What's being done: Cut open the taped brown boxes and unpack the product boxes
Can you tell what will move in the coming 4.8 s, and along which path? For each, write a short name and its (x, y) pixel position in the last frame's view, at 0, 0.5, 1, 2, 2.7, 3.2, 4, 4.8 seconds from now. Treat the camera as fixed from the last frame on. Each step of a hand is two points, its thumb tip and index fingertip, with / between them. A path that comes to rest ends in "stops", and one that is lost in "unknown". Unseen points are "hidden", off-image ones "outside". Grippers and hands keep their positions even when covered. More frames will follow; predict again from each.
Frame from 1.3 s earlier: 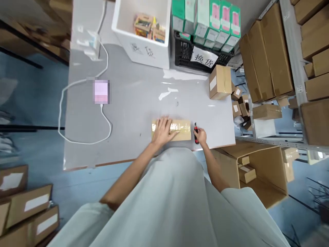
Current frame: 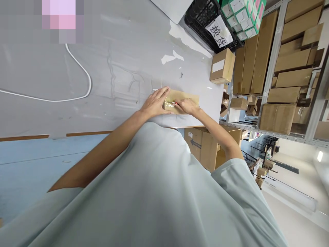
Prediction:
long brown box with yellowish tape: (177, 102) (177, 102) (178, 103) (185, 102) (169, 101) (183, 106) stops
red and black utility knife: (179, 105) (178, 103) (182, 101) (206, 105) (198, 112) (205, 111) (186, 108) (179, 107)
left hand: (175, 113)/(170, 88) (175, 112)/(169, 88) (174, 109)/(168, 87) (191, 99)/(173, 89) (154, 98)/(141, 85) unknown
right hand: (172, 105)/(176, 103) (171, 103)/(175, 101) (169, 100)/(169, 101) (195, 106)/(194, 105) (194, 102)/(186, 106) (199, 108)/(195, 104) (179, 107)/(176, 109) (174, 108)/(171, 109)

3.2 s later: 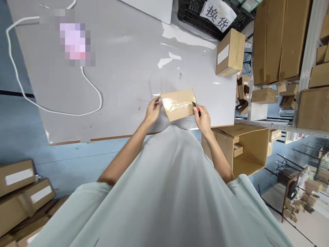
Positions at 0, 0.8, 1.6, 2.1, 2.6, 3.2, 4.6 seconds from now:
red and black utility knife: (198, 111) (171, 111) (168, 110) (169, 115) (185, 113) (203, 111) (198, 103)
right hand: (195, 108)/(192, 104) (167, 109)/(166, 112) (165, 110)/(164, 111) (170, 117)/(169, 117) unknown

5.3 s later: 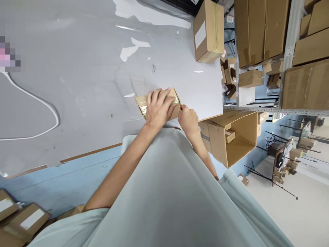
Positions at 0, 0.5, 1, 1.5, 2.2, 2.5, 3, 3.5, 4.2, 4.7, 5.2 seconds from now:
long brown box with yellowish tape: (158, 106) (153, 107) (135, 113) (153, 109) (152, 109) (152, 109) (152, 110) (152, 110) (152, 109) (151, 110) (134, 113)
red and black utility knife: (182, 109) (188, 116) (172, 108) (184, 105) (152, 113) (152, 112) (149, 110) (179, 105) (190, 103) (185, 107) (191, 105)
left hand: (175, 104)/(176, 99) (171, 106)/(168, 96) (120, 120)/(114, 106) (127, 117)/(127, 106) (142, 121)/(134, 103) (142, 121)/(134, 103) (142, 121)/(134, 104) (139, 120)/(131, 103) (142, 114)/(126, 105) (139, 108)/(125, 105) (106, 106)/(94, 110)
right hand: (182, 112)/(181, 111) (187, 114)/(184, 113) (166, 100)/(168, 106) (181, 105)/(179, 104) (139, 116)/(147, 114) (139, 116)/(147, 113) (140, 113)/(143, 115) (172, 107)/(171, 109) (183, 105)/(182, 106) (182, 108)/(178, 108) (187, 103)/(184, 106)

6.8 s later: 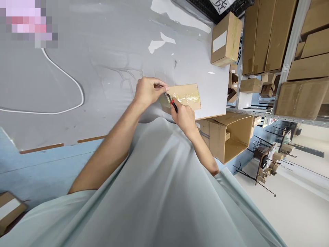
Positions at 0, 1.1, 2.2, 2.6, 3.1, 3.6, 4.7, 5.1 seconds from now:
long brown box with yellowish tape: (181, 99) (181, 99) (174, 98) (176, 101) (176, 99) (175, 102) (168, 97) (172, 96)
red and black utility knife: (174, 105) (186, 116) (205, 95) (206, 100) (208, 108) (203, 101) (202, 104) (202, 104)
left hand: (168, 88)/(168, 87) (167, 88)/(168, 86) (191, 99)/(192, 94) (193, 99)/(194, 95) (193, 99)/(193, 94) (180, 103)/(163, 88) (154, 94)/(149, 93) (162, 101)/(157, 96)
right hand: (171, 106)/(172, 99) (182, 116)/(182, 108) (196, 98)/(195, 92) (199, 103)/(196, 101) (203, 111)/(200, 108) (198, 103)/(200, 100) (191, 98)/(189, 96) (193, 91)/(191, 82)

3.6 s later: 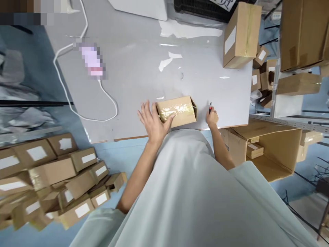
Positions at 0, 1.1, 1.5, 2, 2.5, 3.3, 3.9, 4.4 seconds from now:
long brown box with yellowish tape: (176, 112) (173, 107) (173, 107) (173, 108) (172, 113) (172, 115) (169, 116) (169, 116)
green and pink product box: hidden hidden (173, 106) (173, 106) (177, 109) (176, 113) (148, 106) (142, 107)
left hand: (174, 115)/(157, 101) (157, 105)/(155, 105) (156, 113)/(155, 108) (162, 131)/(163, 129) (182, 117)/(188, 106) (173, 119)/(179, 115) (114, 110)/(114, 107) (116, 116)/(134, 121)
right hand: (209, 112)/(212, 107) (190, 108)/(191, 105) (190, 101)/(190, 92) (184, 107)/(183, 92) (199, 112)/(200, 98) (197, 114)/(199, 102) (186, 118)/(189, 102) (146, 122)/(151, 88)

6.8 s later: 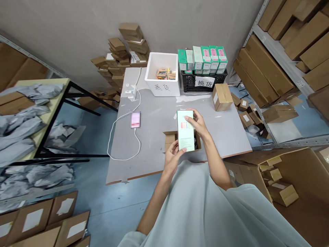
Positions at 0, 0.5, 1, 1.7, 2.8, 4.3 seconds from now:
green and pink product box: (186, 130) (183, 129) (182, 128) (186, 127) (187, 130) (181, 142)
left hand: (185, 147)/(180, 140) (185, 146)/(176, 139) (182, 144)/(177, 139) (181, 144)/(179, 139) (184, 146)/(180, 141) (172, 136)/(176, 134)
right hand: (184, 116)/(185, 111) (181, 115)/(186, 109) (183, 113)/(186, 109) (185, 113)/(188, 107) (188, 126)/(194, 115) (185, 151)/(181, 147)

